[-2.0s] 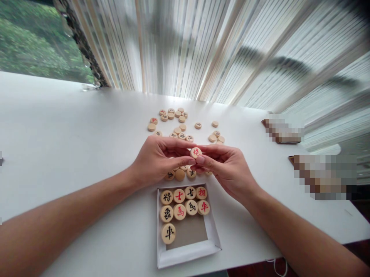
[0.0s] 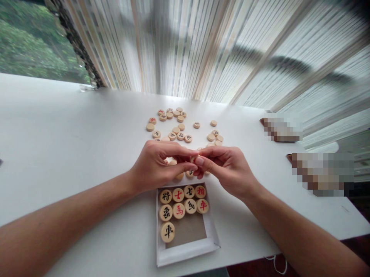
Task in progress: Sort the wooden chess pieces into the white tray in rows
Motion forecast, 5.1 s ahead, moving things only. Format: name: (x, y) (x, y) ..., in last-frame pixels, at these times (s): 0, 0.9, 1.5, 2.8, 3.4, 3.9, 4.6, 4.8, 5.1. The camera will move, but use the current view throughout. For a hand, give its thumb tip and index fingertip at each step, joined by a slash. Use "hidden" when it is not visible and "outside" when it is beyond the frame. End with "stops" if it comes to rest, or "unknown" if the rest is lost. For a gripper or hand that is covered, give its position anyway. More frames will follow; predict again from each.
round wooden chess piece with red 炮 character: (195, 161) (193, 153) (195, 157) (194, 154) (193, 154) (193, 154) (194, 157) stops
left hand: (199, 167)/(201, 159) (192, 157)/(196, 148) (193, 163)/(199, 152) (193, 161)/(197, 148) (194, 162)/(195, 150) (193, 161)/(196, 150) (190, 159)/(197, 154) (191, 161)/(196, 155) (191, 163)/(193, 155)
right hand: (194, 166)/(189, 161) (192, 165)/(193, 150) (192, 159)/(192, 153) (192, 167)/(194, 151) (191, 164)/(193, 152) (190, 165)/(192, 152) (190, 164)/(192, 154) stops

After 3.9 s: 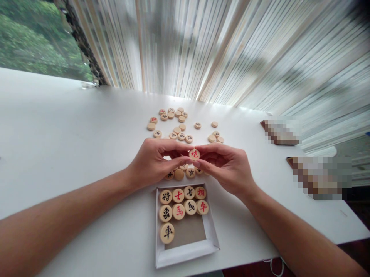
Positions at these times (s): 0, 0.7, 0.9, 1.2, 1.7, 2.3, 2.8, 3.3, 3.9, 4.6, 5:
round wooden chess piece with red 炮 character: (195, 155) (196, 157) (196, 159) (194, 159) (193, 167) (188, 234) (187, 233) (186, 232) (182, 231) stops
left hand: (194, 162)/(197, 150) (191, 160)/(198, 155) (192, 161)/(197, 155) (192, 163)/(194, 155) (183, 146)/(189, 149) (182, 147)/(188, 151) (182, 149)/(188, 150) stops
right hand: (192, 166)/(193, 152) (191, 165)/(193, 155) (190, 166)/(194, 158) (191, 165)/(192, 157) (192, 170)/(194, 166) (188, 239)/(196, 236) (184, 242)/(189, 241) (191, 235)/(188, 242) (183, 241)/(187, 240) (179, 235)/(200, 241) (177, 238)/(195, 239)

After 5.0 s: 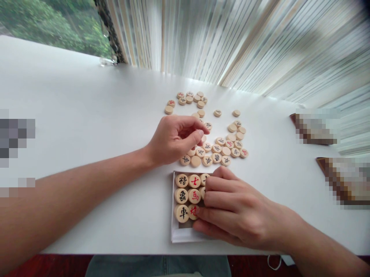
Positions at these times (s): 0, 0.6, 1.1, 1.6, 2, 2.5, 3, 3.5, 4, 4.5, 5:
round wooden chess piece with red 炮 character: hidden hidden (182, 147) (182, 147) (182, 147) (182, 147) (182, 145) (214, 140) (219, 139) (222, 140) (222, 143)
left hand: (202, 133)/(210, 137) (202, 132)/(208, 134) (192, 119)/(197, 121) (193, 120)/(197, 121) (176, 100)/(181, 100) (187, 142)/(196, 145) (183, 151)/(190, 155) (216, 151)/(223, 142) (223, 147)/(222, 135) (223, 146)/(226, 135) (223, 146)/(228, 138)
right hand: (193, 218)/(208, 222) (240, 132)/(231, 138) (253, 116)/(245, 118) (239, 128)/(233, 129) (232, 131)/(227, 134) (230, 132)/(227, 137) (230, 133)/(226, 137) (218, 141)/(214, 146) (212, 148)/(213, 152) (218, 146)/(219, 141) (220, 145)/(219, 142)

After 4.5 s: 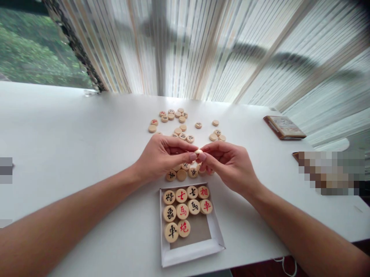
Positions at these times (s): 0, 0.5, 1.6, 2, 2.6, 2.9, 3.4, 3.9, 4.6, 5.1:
round wooden chess piece with red 炮 character: (199, 155) (199, 157) (200, 151) (199, 153) (201, 162) (200, 161) (201, 158) (202, 163) (198, 160) (197, 154)
left hand: (201, 159)/(202, 149) (201, 159)/(204, 151) (204, 158)/(205, 144) (205, 164)/(205, 149) (199, 168)/(209, 161) (203, 169)/(207, 159) (202, 167)/(208, 153) (202, 171)/(208, 157) (199, 168)/(204, 155) (197, 158)/(199, 145)
right hand: (195, 161)/(198, 155) (195, 161)/(198, 156) (202, 154)/(201, 156) (198, 161)/(199, 154) (193, 170)/(202, 161) (198, 162)/(204, 164) (195, 171)/(199, 160) (195, 168)/(200, 164) (199, 172)/(192, 154) (198, 162)/(193, 151)

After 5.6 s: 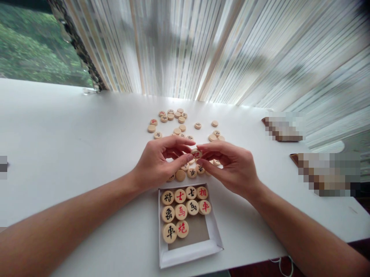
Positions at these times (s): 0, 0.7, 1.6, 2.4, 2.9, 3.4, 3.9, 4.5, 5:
round wooden chess piece with red 炮 character: (197, 154) (197, 155) (202, 166) (200, 164) (201, 165) (199, 165) (199, 162) (197, 157) (200, 159)
left hand: (196, 159)/(196, 145) (199, 162)/(202, 152) (200, 171)/(206, 164) (201, 174)/(204, 159) (200, 172)/(202, 163) (202, 173)/(204, 163) (201, 171)/(202, 158) (199, 164)/(199, 157) (196, 164)/(201, 162)
right hand: (197, 162)/(196, 149) (197, 163)/(195, 152) (190, 176)/(200, 174) (200, 160)/(202, 175) (190, 181)/(204, 177) (197, 163)/(201, 178) (197, 167)/(199, 175) (192, 173)/(196, 165) (192, 167)/(197, 169)

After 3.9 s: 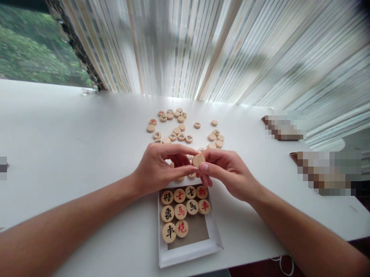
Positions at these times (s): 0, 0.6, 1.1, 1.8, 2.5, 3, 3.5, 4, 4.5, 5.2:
round wooden chess piece with red 炮 character: (198, 161) (196, 156) (199, 158) (196, 160) (197, 163) (190, 203) (187, 233) (184, 232) stops
left hand: (200, 170)/(201, 157) (198, 163)/(198, 157) (195, 164)/(201, 161) (192, 161)/(197, 159) (195, 163)/(197, 150) (186, 149)/(190, 146) (188, 154)/(192, 149) stops
right hand: (196, 166)/(199, 174) (191, 172)/(195, 164) (191, 167)/(196, 168) (191, 174)/(193, 157) (195, 167)/(193, 160) (191, 208)/(189, 202) (188, 238)/(189, 236) (187, 236)/(185, 234) (186, 237)/(185, 238) (183, 236)/(188, 236)

